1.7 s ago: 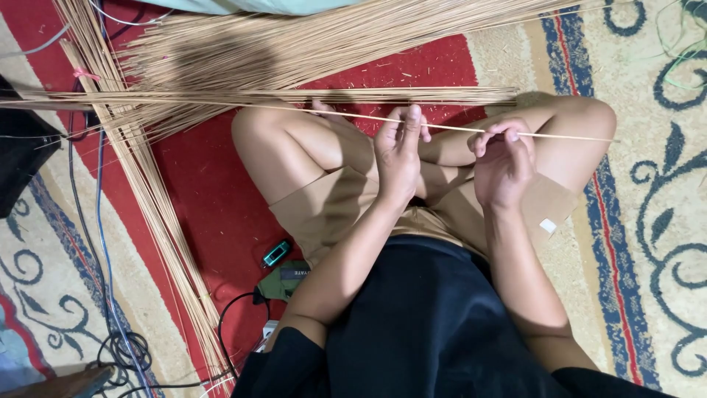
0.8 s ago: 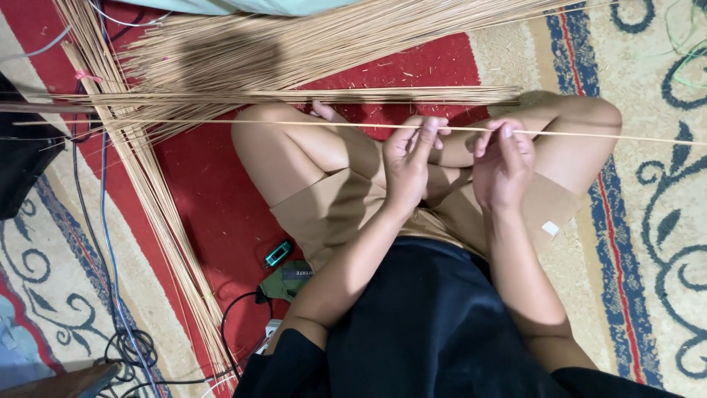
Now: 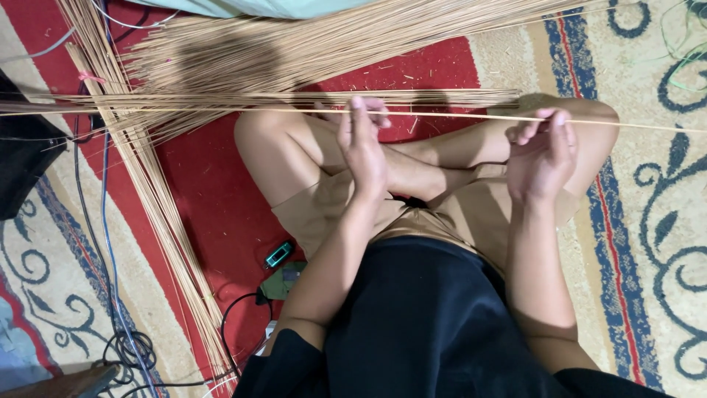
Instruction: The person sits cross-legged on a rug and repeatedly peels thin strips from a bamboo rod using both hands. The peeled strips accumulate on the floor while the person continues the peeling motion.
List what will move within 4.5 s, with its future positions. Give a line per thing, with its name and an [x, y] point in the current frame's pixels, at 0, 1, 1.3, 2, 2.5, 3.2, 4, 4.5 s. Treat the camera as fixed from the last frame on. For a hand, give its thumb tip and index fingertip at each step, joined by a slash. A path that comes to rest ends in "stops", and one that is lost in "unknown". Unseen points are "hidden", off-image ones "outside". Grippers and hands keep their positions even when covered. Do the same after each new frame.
thin bamboo stick: [425, 114] [361, 111] [326, 103] [381, 124] [393, 127] [297, 132] [319, 139] [319, 134]
left hand: [355, 100]/[378, 102] [413, 111]/[428, 116] [412, 111]/[425, 115] [419, 115]/[434, 120] [442, 123]/[453, 126] [472, 134]/[475, 133] [449, 148]/[460, 137] [438, 142]/[460, 137]
right hand: [564, 116]/[543, 112] [569, 132]/[551, 137] [520, 138]/[503, 134] [537, 128]/[519, 126] [503, 132]/[486, 130] [519, 136]/[499, 134] [559, 138]/[546, 144] [563, 142]/[544, 142]

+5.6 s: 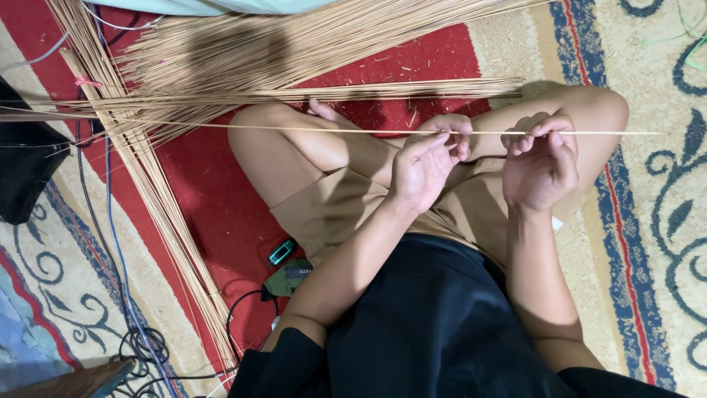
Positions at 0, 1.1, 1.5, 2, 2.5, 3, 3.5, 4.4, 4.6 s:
thin bamboo stick: [331, 130] [424, 118] [457, 120] [447, 125] [454, 122] [455, 133] [455, 134] [457, 127] [466, 130]
left hand: [444, 136]/[465, 128] [394, 116]/[413, 114] [426, 112]/[450, 106] [440, 116]/[445, 127] [443, 120]/[449, 110] [428, 112]/[449, 127] [419, 112]/[444, 132] [430, 120]/[448, 121] [441, 119]/[458, 122]
right hand: [557, 137]/[541, 134] [587, 125]/[575, 126] [533, 125]/[517, 121] [547, 125]/[525, 126] [573, 118]/[550, 120] [546, 131]/[520, 136] [538, 133]/[515, 140] [555, 131]/[537, 131] [539, 133]/[520, 133]

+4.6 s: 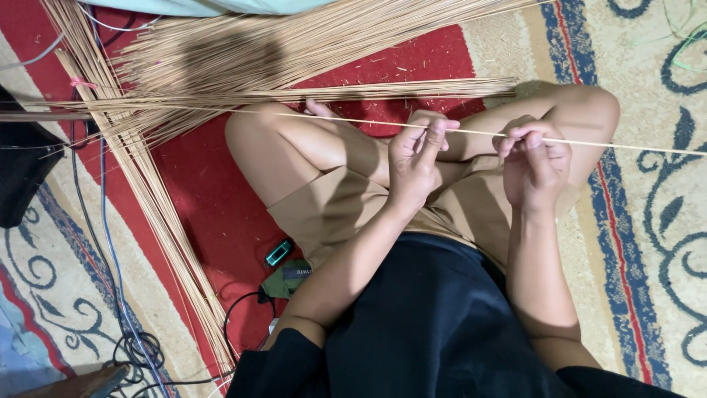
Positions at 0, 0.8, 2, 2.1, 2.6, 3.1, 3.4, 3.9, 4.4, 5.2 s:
thin bamboo stick: [464, 132] [462, 130] [462, 133] [468, 133] [473, 127] [463, 126] [467, 129] [503, 127] [463, 137] [334, 126]
left hand: [440, 121]/[457, 124] [439, 122]/[452, 123] [439, 123]/[456, 128] [441, 122]/[460, 129] [434, 121]/[448, 124] [414, 116]/[433, 125] [417, 119]/[437, 130] [373, 113]/[396, 120] [416, 131]/[438, 134] [411, 125]/[424, 125]
right hand: [536, 135]/[517, 135] [525, 143]/[514, 130] [518, 138]/[503, 136] [528, 135]/[512, 133] [572, 123]/[554, 126] [561, 117]/[543, 121] [568, 120]/[556, 137] [615, 117]/[590, 125] [527, 133]/[504, 131] [547, 134]/[527, 132]

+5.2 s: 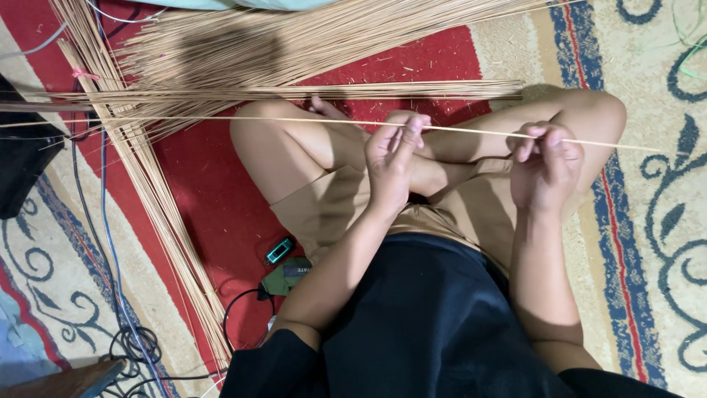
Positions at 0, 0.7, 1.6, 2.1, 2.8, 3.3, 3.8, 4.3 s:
thin bamboo stick: [337, 122] [383, 140] [561, 395] [277, 284] [378, 144] [432, 133] [459, 130] [451, 127]
left hand: [416, 122]/[428, 121] [446, 143]/[462, 136] outside/[496, 397] [474, 320]/[504, 282] [422, 132]/[447, 148] [400, 116]/[420, 122] [405, 113]/[426, 119] [419, 121]/[429, 117]
right hand: [552, 133]/[531, 131] [612, 144]/[587, 150] [696, 344]/[677, 360] [699, 289]/[658, 299] [629, 163]/[596, 169] [617, 144]/[587, 139] [578, 136]/[554, 132] [562, 127]/[543, 127]

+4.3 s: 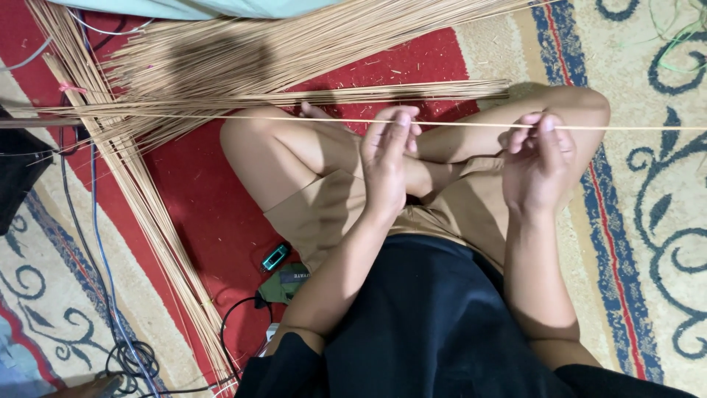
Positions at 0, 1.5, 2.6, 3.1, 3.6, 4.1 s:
thin bamboo stick: [436, 124] [503, 121] [495, 122] [483, 127] [442, 128] [420, 133]
left hand: [404, 118]/[414, 114] [359, 108]/[374, 109] [362, 113]/[373, 106] [360, 118]/[366, 111] [355, 122]/[367, 121] [375, 129]/[388, 128]
right hand: [546, 119]/[527, 120] [623, 122]/[603, 121] [621, 122]/[600, 116] [605, 124]/[578, 116] [562, 124]/[547, 125] [538, 126]/[524, 132]

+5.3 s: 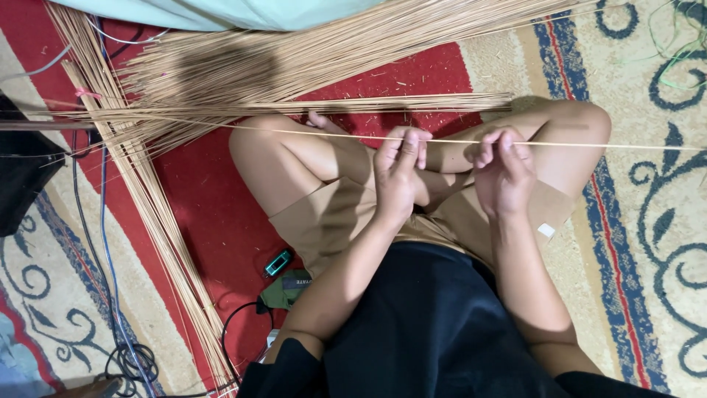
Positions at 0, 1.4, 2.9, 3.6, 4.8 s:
thin bamboo stick: [442, 140] [452, 145] [436, 150] [481, 150] [356, 150]
left hand: [411, 133]/[428, 136] [436, 156]/[433, 161] [418, 161]/[422, 166] [422, 172]/[424, 176] [370, 139]/[389, 142]
right hand: [509, 135]/[489, 135] [498, 123]/[481, 133] [466, 129]/[451, 160] [616, 101]/[577, 117] [542, 130]/[525, 133]

